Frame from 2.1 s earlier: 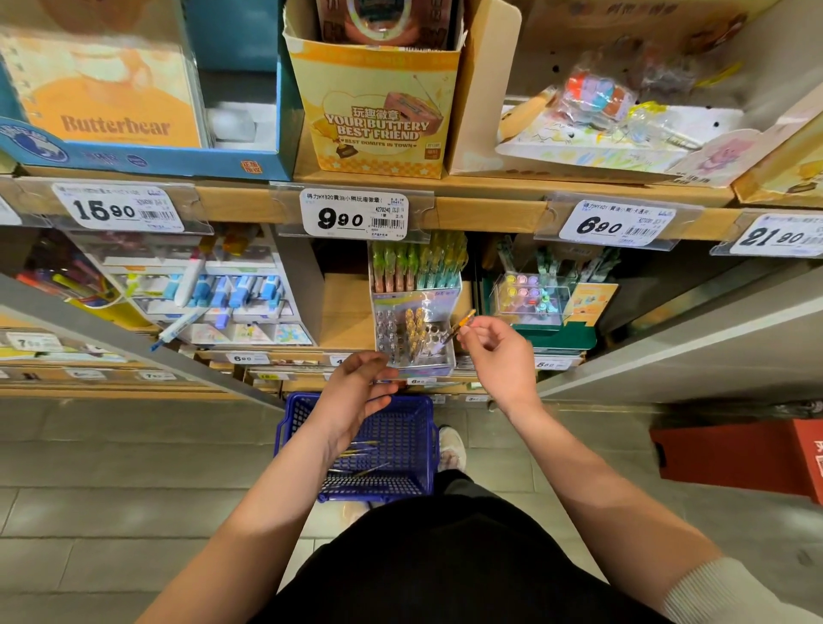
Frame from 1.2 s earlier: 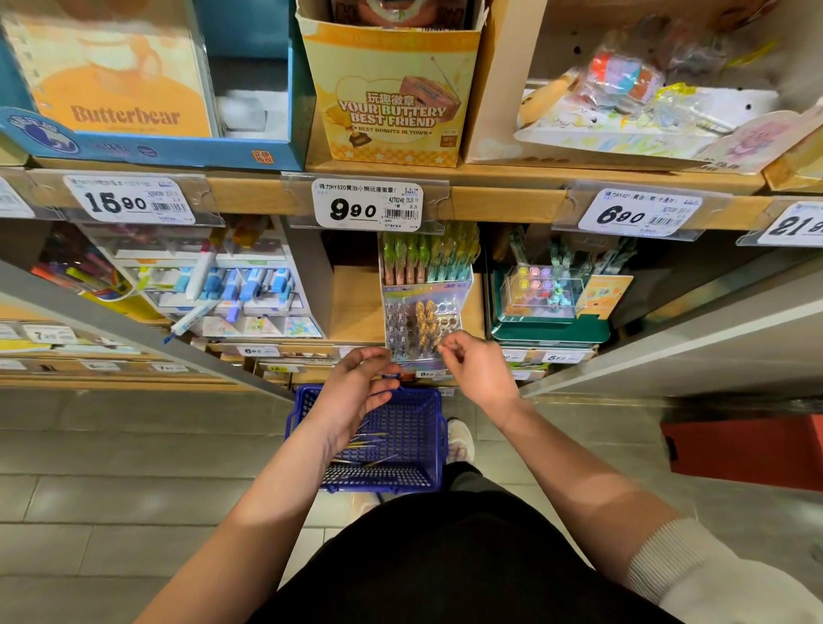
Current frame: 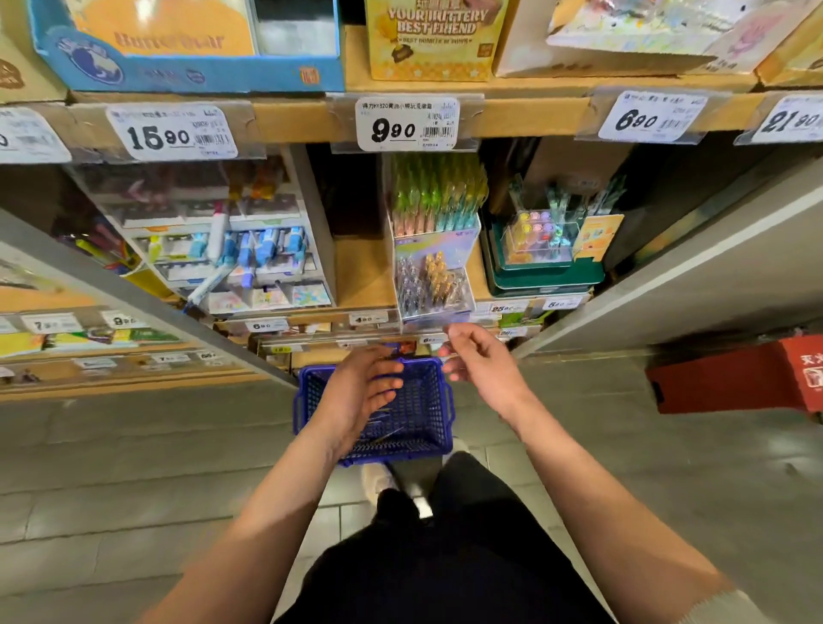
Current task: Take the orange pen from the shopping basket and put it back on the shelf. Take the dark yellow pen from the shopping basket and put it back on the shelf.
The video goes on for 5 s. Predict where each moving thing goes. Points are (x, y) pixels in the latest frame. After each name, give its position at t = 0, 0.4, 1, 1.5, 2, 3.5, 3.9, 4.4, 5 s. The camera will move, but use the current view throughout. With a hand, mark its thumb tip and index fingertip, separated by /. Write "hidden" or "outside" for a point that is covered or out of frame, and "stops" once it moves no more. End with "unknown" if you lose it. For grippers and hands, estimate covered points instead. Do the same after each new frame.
left hand: (377, 350)/(395, 352) (355, 408)/(369, 409) (352, 441)/(360, 438) (339, 419)/(346, 421) (344, 423)/(349, 425) (326, 411)/(328, 415) (336, 415)/(341, 418) stops
right hand: (450, 333)/(442, 333) (412, 393)/(407, 391) (397, 432)/(395, 429) (382, 434)/(379, 430) (392, 433)/(390, 431) (346, 414)/(347, 415) (348, 419)/(348, 418) (373, 425)/(373, 426) (345, 423)/(351, 423)

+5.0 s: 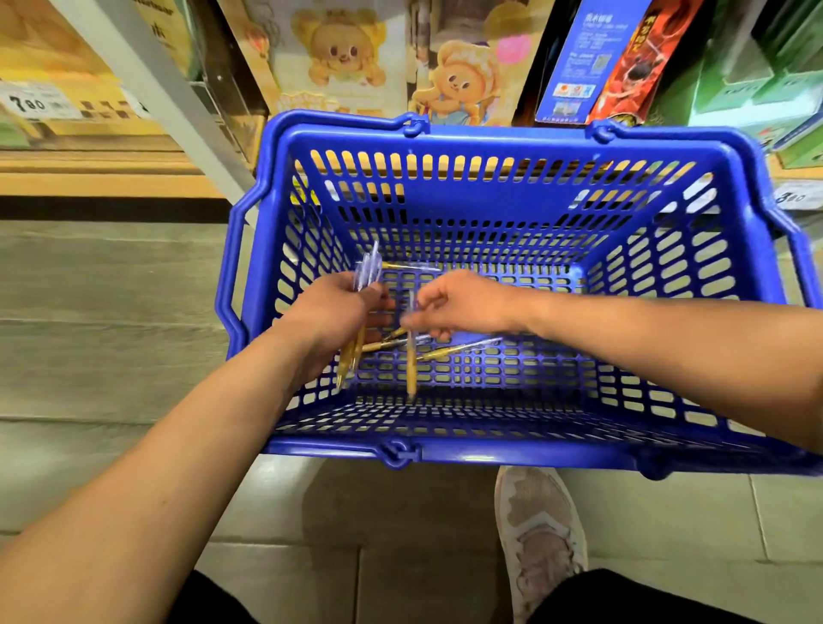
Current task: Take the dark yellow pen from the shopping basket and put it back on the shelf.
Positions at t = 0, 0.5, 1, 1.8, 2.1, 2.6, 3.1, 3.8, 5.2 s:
bunch of dark yellow pens: (359, 315) (367, 319) (355, 311) (348, 313) (349, 313) (345, 311) (349, 311) (346, 304) (341, 304)
dark yellow pen with clear barrel: hidden hidden (396, 345) (396, 345) (396, 345) (391, 356) (381, 311) hidden hidden
dark yellow pen with clear barrel: hidden hidden hidden hidden (473, 318) (473, 318) (473, 318) (443, 321) hidden
left hand: (376, 284)/(391, 292) (381, 293)/(390, 298) (378, 280)/(389, 291) (368, 281)/(378, 289) (389, 277)/(383, 290) (383, 281)/(385, 287) (382, 277)/(392, 292) (370, 271)/(377, 282) (377, 274)/(375, 288)
right hand: (399, 324)/(415, 331) (436, 333)/(434, 331) (464, 339)/(460, 335) (419, 327)/(421, 322) (437, 357)/(429, 351) (424, 347)/(414, 335) (379, 274)/(385, 290) (466, 324)/(468, 326) (407, 281)/(422, 294)

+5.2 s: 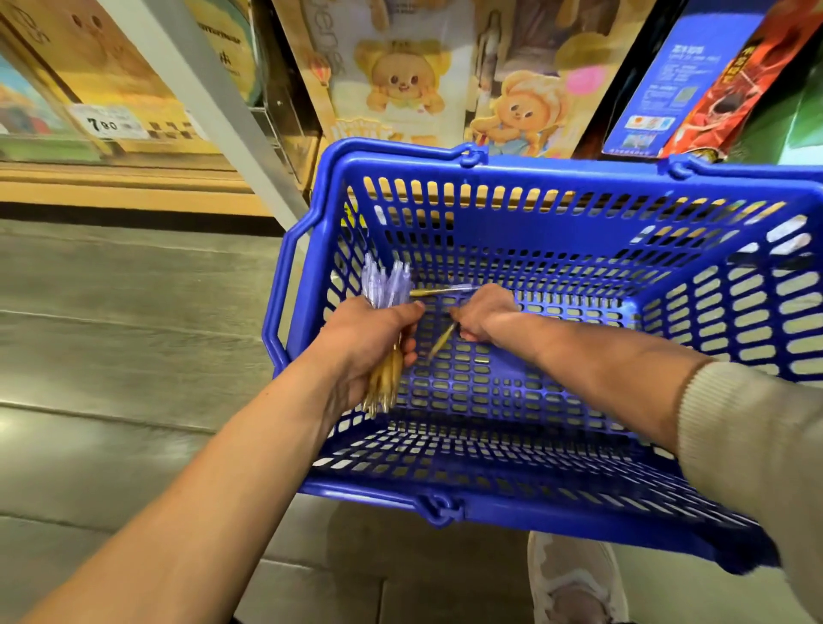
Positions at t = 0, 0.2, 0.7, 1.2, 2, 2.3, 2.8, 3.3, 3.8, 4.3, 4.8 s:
dark yellow pen with clear barrel: (441, 291) (441, 291) (441, 297) (441, 301) (531, 245) hidden hidden hidden hidden hidden hidden
bunch of dark yellow pens: (383, 335) (385, 334) (392, 324) (388, 325) (401, 319) hidden hidden hidden hidden hidden hidden
left hand: (422, 306)/(419, 320) (414, 308)/(416, 319) (415, 292)/(415, 309) (414, 288)/(422, 302) (441, 278)/(449, 288) unknown
right hand: (447, 306)/(461, 320) (446, 309)/(455, 325) (417, 308)/(408, 303) (470, 315)/(467, 292) (497, 235)/(494, 224) unknown

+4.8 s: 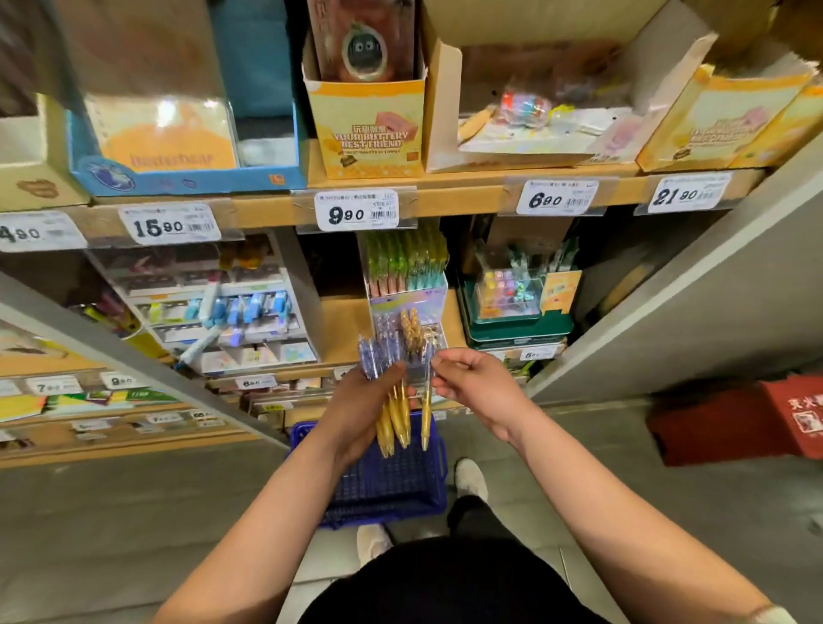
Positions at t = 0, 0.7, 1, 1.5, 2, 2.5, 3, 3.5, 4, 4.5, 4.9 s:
dark yellow pen with clear barrel: (427, 392) (442, 310) (433, 325) (439, 328) hidden hidden hidden hidden hidden hidden hidden
bunch of dark yellow pens: (386, 394) (398, 368) (391, 364) (389, 361) (405, 364) (399, 363) (391, 365) (390, 365) (399, 361) (399, 368) (389, 372)
dark yellow pen with clear barrel: hidden hidden hidden hidden (422, 353) (461, 304) (436, 318) (441, 333) hidden hidden hidden
dark yellow pen with clear barrel: hidden hidden hidden hidden hidden hidden hidden hidden (426, 338) (452, 301) (435, 324)
left hand: (404, 364)/(407, 360) (411, 341)/(405, 342) (404, 338)/(401, 339) (404, 333)/(400, 335) (425, 333)/(421, 330) (415, 339)/(411, 339) (407, 340)/(402, 343) (404, 338)/(406, 343) (414, 336)/(419, 339) (412, 339)/(406, 351) (404, 347)/(393, 355)
right hand: (433, 365)/(432, 360) (451, 304)/(452, 304) (439, 317)/(438, 319) (439, 322)/(442, 327) (413, 322)/(418, 328) (469, 295)/(470, 295) (445, 310)/(447, 308) (441, 332)/(443, 333) (437, 319)/(429, 319) (461, 297)/(462, 299) (440, 320)/(440, 319)

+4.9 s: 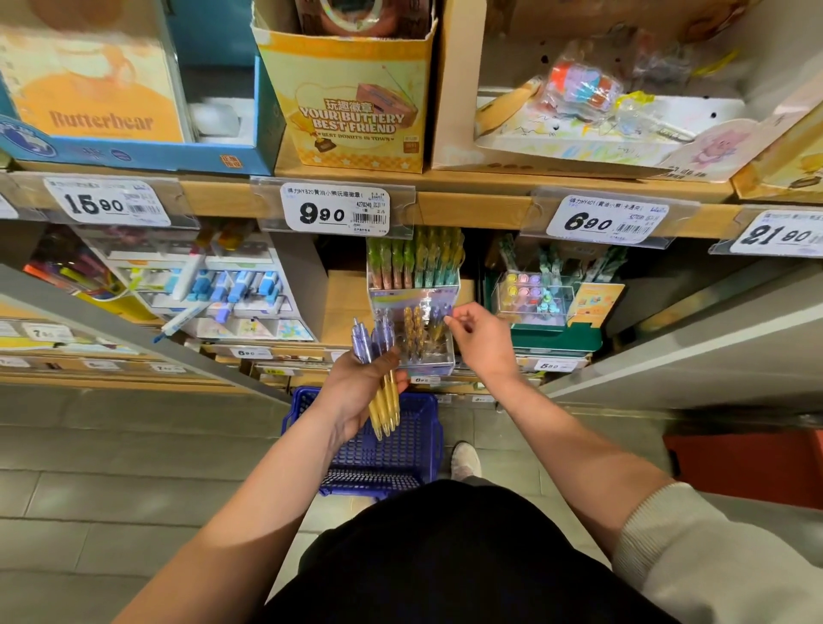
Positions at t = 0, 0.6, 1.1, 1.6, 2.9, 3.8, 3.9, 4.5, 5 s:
bunch of dark yellow pens: (378, 378) (379, 379) (389, 377) (396, 380) (391, 382) (388, 379) (384, 380) (382, 385) (398, 381)
dark yellow pen with clear barrel: hidden hidden (420, 356) (471, 305) hidden hidden hidden hidden hidden
dark yellow pen with clear barrel: hidden hidden hidden hidden (415, 372) (449, 326) (444, 330) (444, 343) hidden
left hand: (397, 355)/(387, 358) (402, 359)/(400, 361) (414, 350)/(418, 353) (417, 355)/(415, 359) (417, 355)/(420, 356) (400, 349)/(405, 351) (397, 348)/(402, 352) (394, 344)/(399, 351) (413, 347)/(422, 355)
right hand: (447, 323)/(447, 322) (433, 339)/(435, 350) (427, 335)/(428, 333) (479, 300)/(482, 301) (419, 342)/(420, 338) (458, 325)/(458, 321) (452, 330)/(452, 325) (445, 342)/(446, 341) (426, 342)/(424, 332)

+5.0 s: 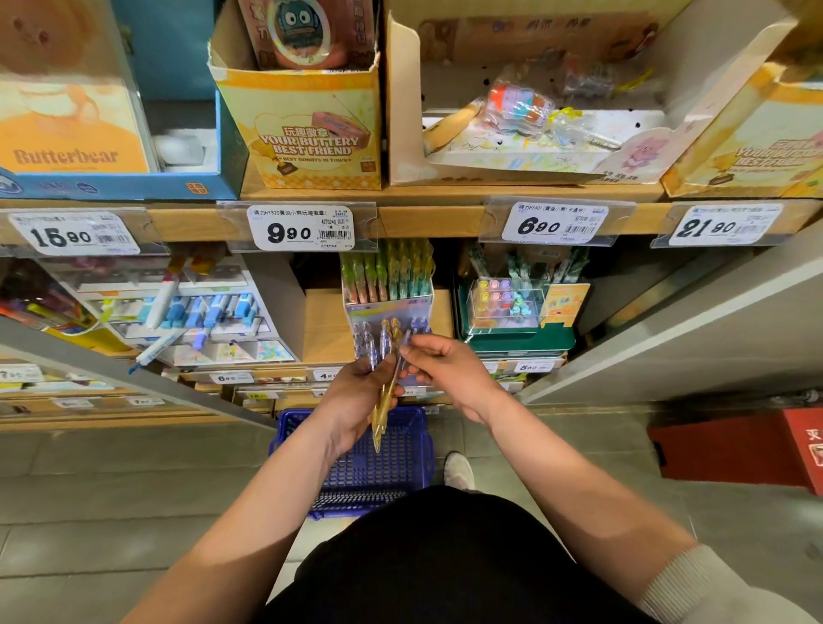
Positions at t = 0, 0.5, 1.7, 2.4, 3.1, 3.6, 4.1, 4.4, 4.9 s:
dark yellow pen with clear barrel: (395, 376) (449, 328) (429, 361) hidden hidden hidden hidden hidden hidden
dark yellow pen with clear barrel: hidden hidden hidden hidden (376, 405) (374, 394) (392, 386) (441, 323) (444, 343)
left hand: (392, 358)/(402, 365) (394, 365)/(403, 371) (390, 368)/(394, 375) (387, 362)/(400, 368) (378, 367)/(386, 364) (375, 372)/(389, 364) (398, 368)/(404, 364) (392, 366)/(399, 362) (376, 368)/(386, 363)
right hand: (404, 352)/(402, 343) (463, 325)/(464, 321) (428, 361)/(434, 363) (443, 327)/(441, 322) (427, 358)/(428, 355) (427, 363)/(431, 368) (406, 361)/(405, 358) (465, 316)/(465, 312) (453, 343)/(452, 340)

